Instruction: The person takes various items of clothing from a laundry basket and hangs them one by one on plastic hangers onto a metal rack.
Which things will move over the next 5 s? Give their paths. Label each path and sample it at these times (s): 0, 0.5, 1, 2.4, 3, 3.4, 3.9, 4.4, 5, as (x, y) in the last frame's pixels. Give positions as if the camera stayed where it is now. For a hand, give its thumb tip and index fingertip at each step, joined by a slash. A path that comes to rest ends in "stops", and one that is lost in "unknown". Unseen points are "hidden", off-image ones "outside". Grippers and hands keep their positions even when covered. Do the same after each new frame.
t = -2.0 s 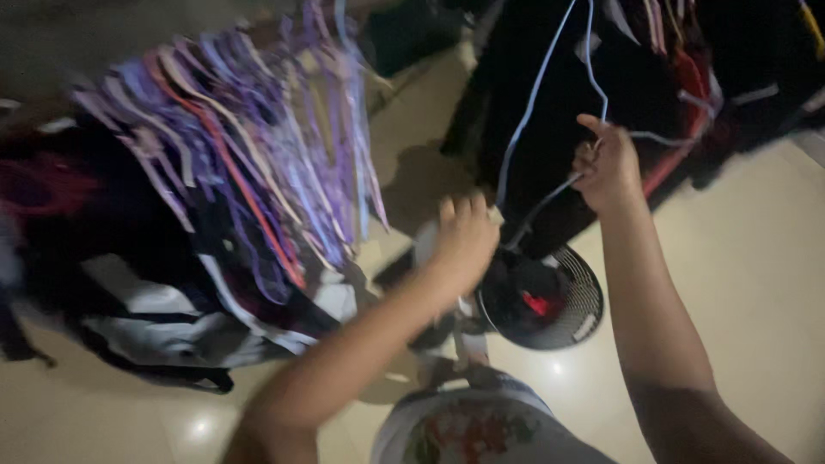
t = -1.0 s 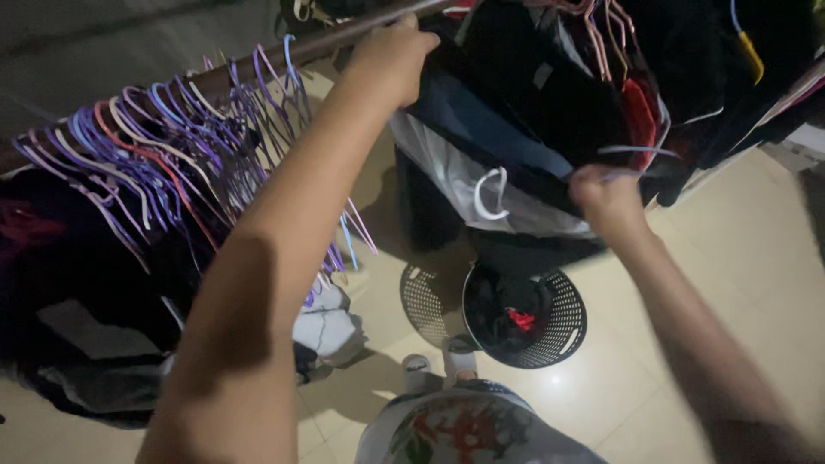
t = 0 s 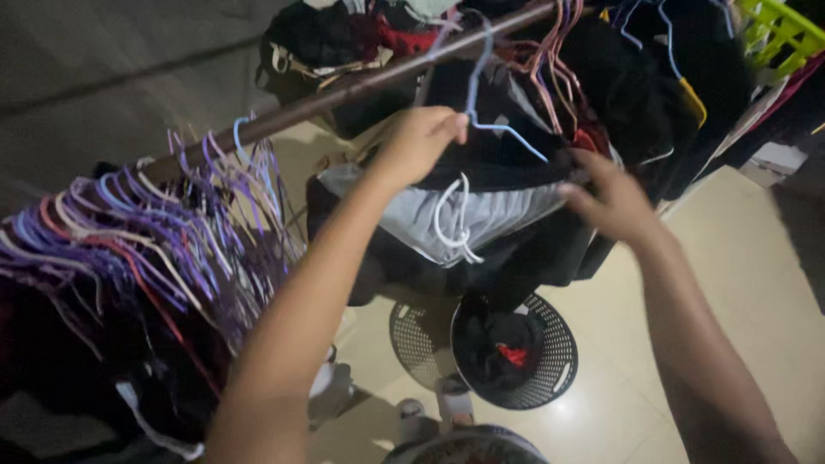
black and grey drawstring shorts: (451, 232) (498, 163) (491, 173) stops
light blue plastic hanger: (480, 126) (563, 95) hidden (523, 127) stops
black garment: (498, 345) (498, 345) (498, 345) (487, 283) (476, 251) (455, 243) (442, 270) (452, 272) (508, 264)
left hand: (464, 120)/(457, 141) (465, 230)/(457, 213) (453, 338)/(447, 339) (455, 271)/(448, 261) (429, 248)/(412, 232) (485, 294)/(466, 275) (384, 287)/(367, 262) (500, 278)/(489, 262) (424, 262)/(419, 260)
right hand: (564, 188)/(569, 162) (562, 136)/(576, 133) (481, 351)/(481, 346) (525, 279)/(548, 261) (488, 262)/(468, 264) (468, 263)/(455, 247) (457, 211)/(442, 204) (453, 255)/(439, 250) (538, 208)/(520, 192)

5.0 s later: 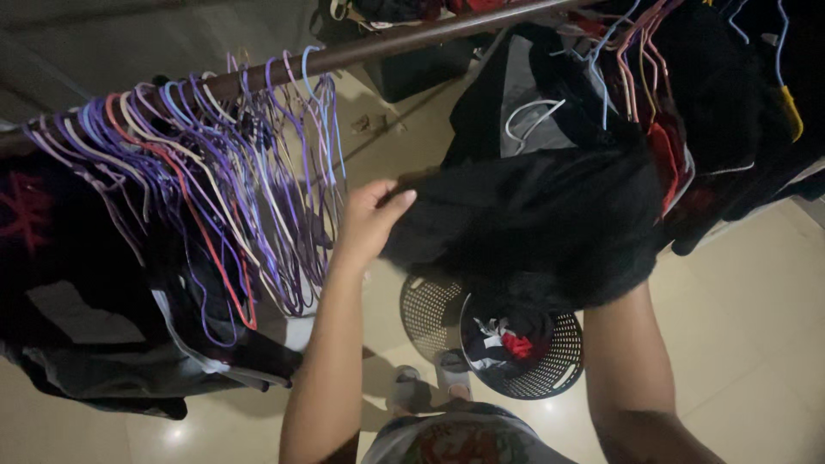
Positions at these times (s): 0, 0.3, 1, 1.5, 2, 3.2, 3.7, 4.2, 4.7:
black garment: (522, 226) (499, 252) (538, 267) (526, 246) (509, 212) (475, 262) (361, 334) (434, 310) (428, 290)
light blue plastic hanger: (329, 142) (329, 142) (329, 142) (329, 142) (329, 142) (329, 142) (340, 137) (406, 173) (534, 162)
left hand: (420, 201)/(416, 200) (395, 204)/(412, 192) (369, 208)/(370, 192) (419, 231)/(411, 218) (526, 194)/(502, 160) (432, 259)/(447, 232) (409, 289)/(415, 270) (445, 305)/(452, 293) (454, 238)/(450, 240)
right hand: (581, 171)/(563, 149) (571, 182)/(553, 160) (566, 223)/(553, 199) (511, 218)/(506, 199) (453, 194)/(452, 173) (430, 186)/(415, 173) (348, 93)/(344, 85) (430, 145)/(431, 137) (604, 164)/(592, 172)

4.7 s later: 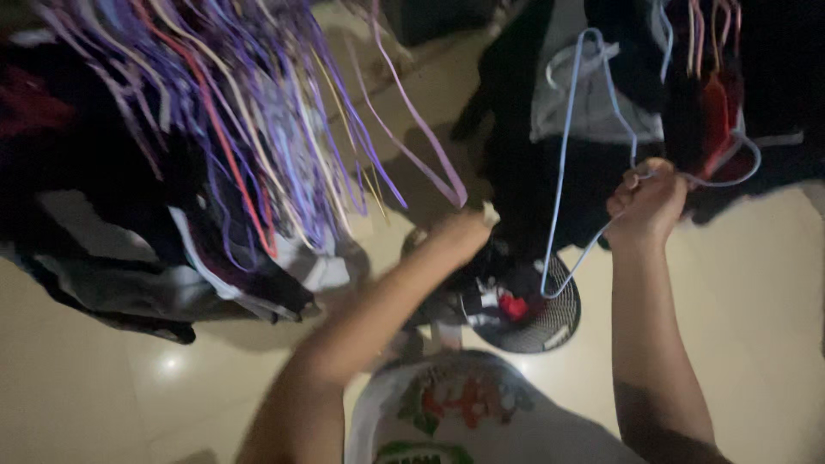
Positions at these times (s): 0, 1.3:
black garment: (449, 277) (622, 233)
light blue plastic hanger: (599, 161) (686, 142)
left hand: (485, 228)/(479, 230) (565, 136)/(566, 135)
right hand: (668, 170)/(653, 178) (651, 147)/(658, 181)

